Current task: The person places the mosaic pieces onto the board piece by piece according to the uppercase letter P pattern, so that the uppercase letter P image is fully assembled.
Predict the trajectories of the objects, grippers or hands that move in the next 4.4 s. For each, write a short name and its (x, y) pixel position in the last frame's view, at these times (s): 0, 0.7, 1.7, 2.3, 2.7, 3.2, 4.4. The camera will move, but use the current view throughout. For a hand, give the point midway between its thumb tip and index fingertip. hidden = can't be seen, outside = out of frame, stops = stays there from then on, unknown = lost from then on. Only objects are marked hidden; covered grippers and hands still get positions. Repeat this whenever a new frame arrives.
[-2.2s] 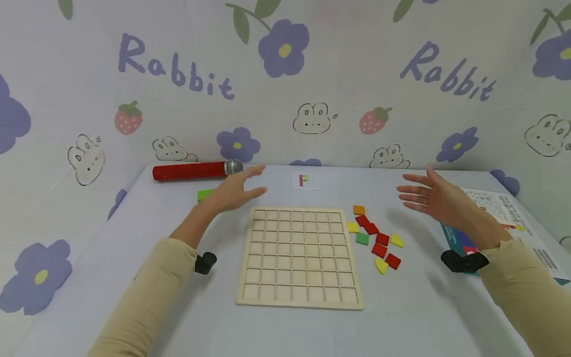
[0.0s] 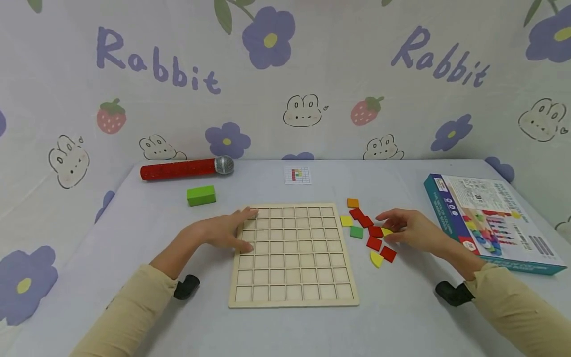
yellow quarter-circle tile: (387, 233) (390, 222) (351, 209) (324, 214) (313, 218) (308, 221) (307, 225)
right hand: (376, 224) (379, 220) (350, 205) (325, 209) (314, 212) (310, 215) (340, 191)

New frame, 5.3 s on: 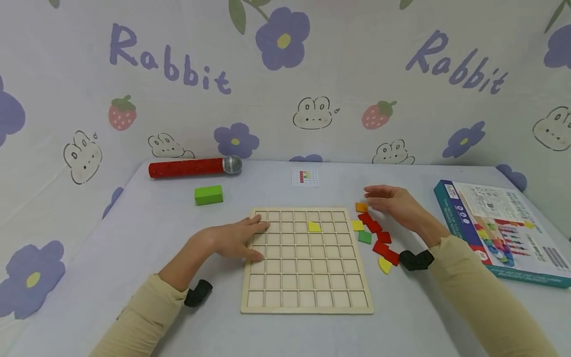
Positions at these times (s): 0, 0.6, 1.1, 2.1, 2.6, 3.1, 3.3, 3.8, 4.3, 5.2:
orange square tile: (361, 207) (361, 207) (366, 203) (339, 208) (316, 216) (304, 222) (301, 223) stops
right hand: (363, 194) (355, 200) (358, 202) (340, 203) (319, 210) (308, 215) (307, 216) (305, 218) (312, 206) (358, 214)

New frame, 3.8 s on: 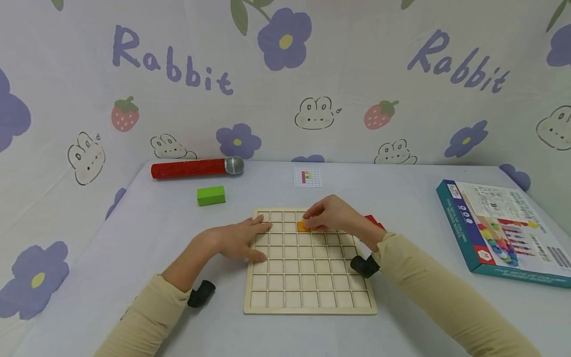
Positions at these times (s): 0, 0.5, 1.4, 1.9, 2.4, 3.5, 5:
red square tile: (392, 255) (392, 255) (392, 255) (392, 255) (391, 254) (387, 234) (305, 223)
right hand: (308, 219) (315, 206) (360, 214) (380, 232) (383, 245) (380, 231) (307, 216)

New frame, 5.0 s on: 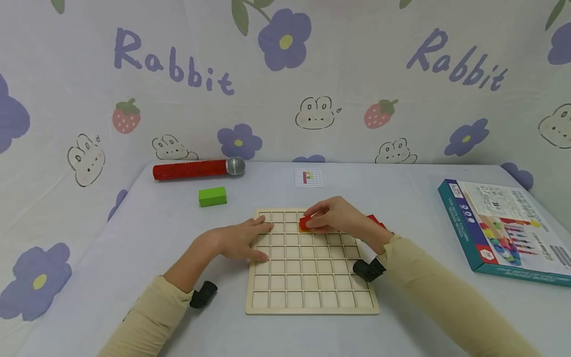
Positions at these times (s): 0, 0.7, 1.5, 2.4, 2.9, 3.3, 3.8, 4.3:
red square tile: (306, 223) (293, 226) stops
right hand: (308, 216) (298, 217) (298, 211) (335, 202) (356, 211) (366, 223) (371, 236) (369, 237)

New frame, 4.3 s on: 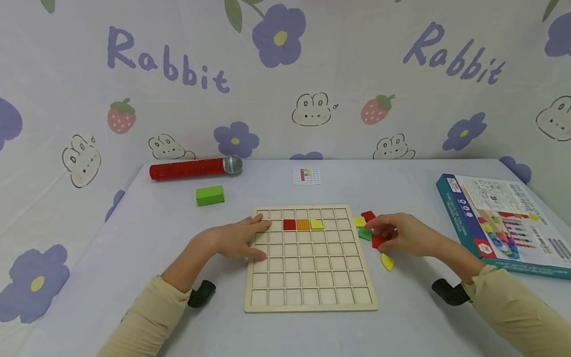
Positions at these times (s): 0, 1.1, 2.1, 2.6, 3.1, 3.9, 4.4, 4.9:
red square tile: (377, 241) (361, 229) (300, 235) (292, 235) stops
right hand: (367, 233) (359, 222) (304, 228) (297, 227) (298, 224) (351, 205) (374, 202) (380, 212)

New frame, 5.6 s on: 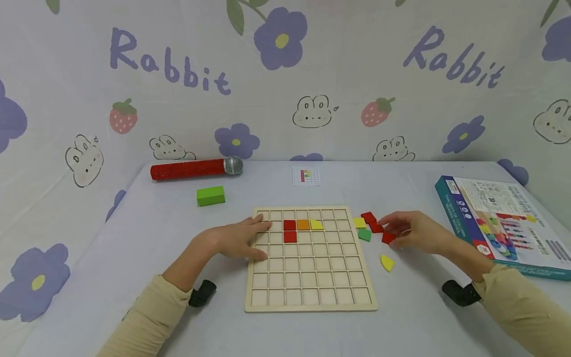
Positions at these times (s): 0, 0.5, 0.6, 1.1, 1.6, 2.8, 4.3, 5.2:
red square tile: (389, 237) (390, 238) (390, 235) (371, 228) (339, 236) (291, 249) stops
right hand: (378, 229) (379, 229) (380, 228) (364, 221) (338, 228) (297, 239) (368, 211) (369, 218)

